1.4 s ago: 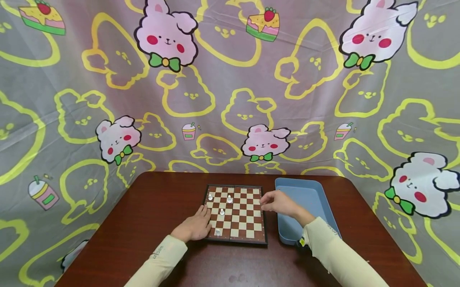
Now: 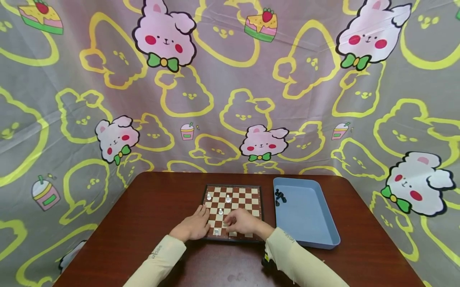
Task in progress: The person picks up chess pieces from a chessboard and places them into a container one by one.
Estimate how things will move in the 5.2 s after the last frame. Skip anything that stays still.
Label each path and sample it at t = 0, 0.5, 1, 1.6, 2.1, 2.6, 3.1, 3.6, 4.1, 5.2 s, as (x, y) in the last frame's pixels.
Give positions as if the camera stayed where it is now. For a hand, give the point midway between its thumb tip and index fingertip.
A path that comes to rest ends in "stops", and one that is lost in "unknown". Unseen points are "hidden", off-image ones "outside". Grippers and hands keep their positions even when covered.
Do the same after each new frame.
white chess rook: (217, 231) (217, 231) (216, 232) (216, 232) (216, 232) (223, 228) (240, 213) (257, 202) (272, 198) (296, 192)
right hand: (224, 228) (220, 232) (218, 234) (216, 236) (216, 236) (222, 230) (238, 216) (256, 206) (272, 202) (295, 196)

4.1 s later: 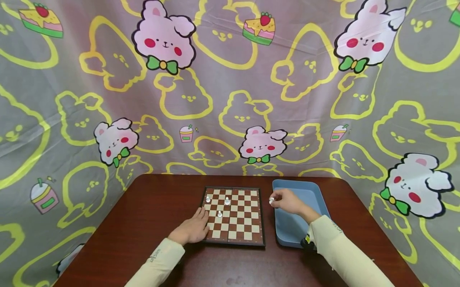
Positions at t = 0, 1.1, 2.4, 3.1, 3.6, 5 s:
white chess rook: (272, 200) (295, 194) hidden hidden (290, 197) (290, 197)
right hand: (271, 204) (294, 198) (283, 194) (265, 198) (253, 204) (223, 215)

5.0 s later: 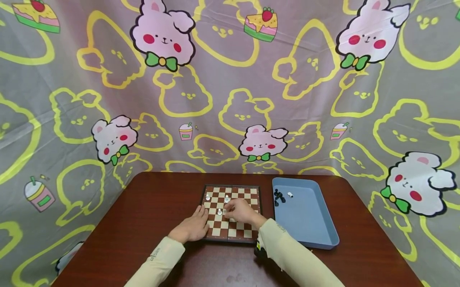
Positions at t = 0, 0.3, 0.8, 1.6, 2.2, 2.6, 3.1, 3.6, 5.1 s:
small white chess piece: (219, 212) (219, 212) (219, 212) (223, 213) (237, 209) (250, 203) (267, 200) (281, 196) (283, 201)
right hand: (223, 213) (220, 212) (217, 214) (221, 216) (235, 212) (248, 206) (266, 201) (279, 200) (297, 201)

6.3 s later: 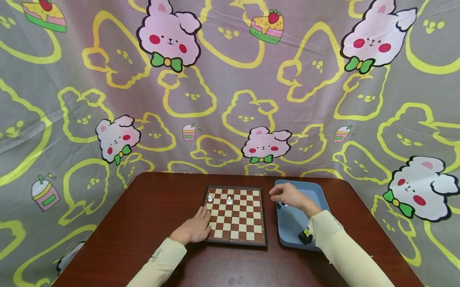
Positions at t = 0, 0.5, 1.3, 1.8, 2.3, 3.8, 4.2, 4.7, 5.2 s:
tall white chess piece: (229, 201) (229, 201) (229, 201) (229, 201) (229, 201) (229, 202) (230, 203) (232, 204) (239, 201)
right hand: (270, 197) (256, 197) (243, 201) (234, 201) (231, 200) (227, 205) (227, 205) (230, 205) (238, 203)

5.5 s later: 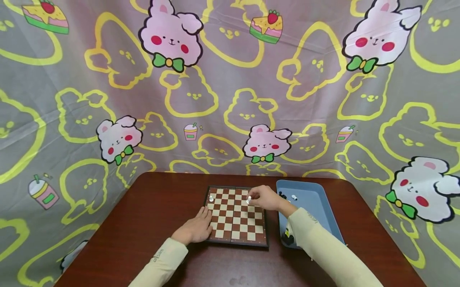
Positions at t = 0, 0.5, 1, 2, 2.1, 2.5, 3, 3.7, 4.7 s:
tall white chess piece: (249, 200) (260, 197) (272, 196) (291, 199) (291, 199) (297, 199) (299, 201) (299, 206) (299, 206)
right hand: (247, 202) (259, 199) (270, 198) (290, 201) (291, 201) (296, 202) (299, 203) (297, 199) (261, 194)

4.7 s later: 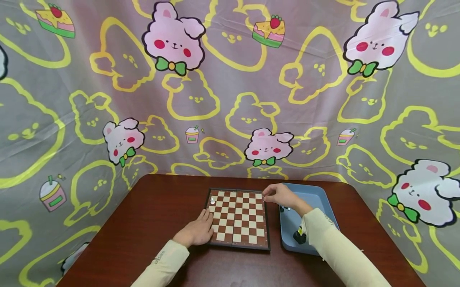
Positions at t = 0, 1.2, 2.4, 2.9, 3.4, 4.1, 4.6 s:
small white chess piece: (213, 202) (213, 202) (213, 202) (213, 202) (213, 200) (215, 201) (225, 200)
right hand: (263, 197) (237, 202) (218, 202) (213, 201) (211, 200) (214, 203) (223, 201)

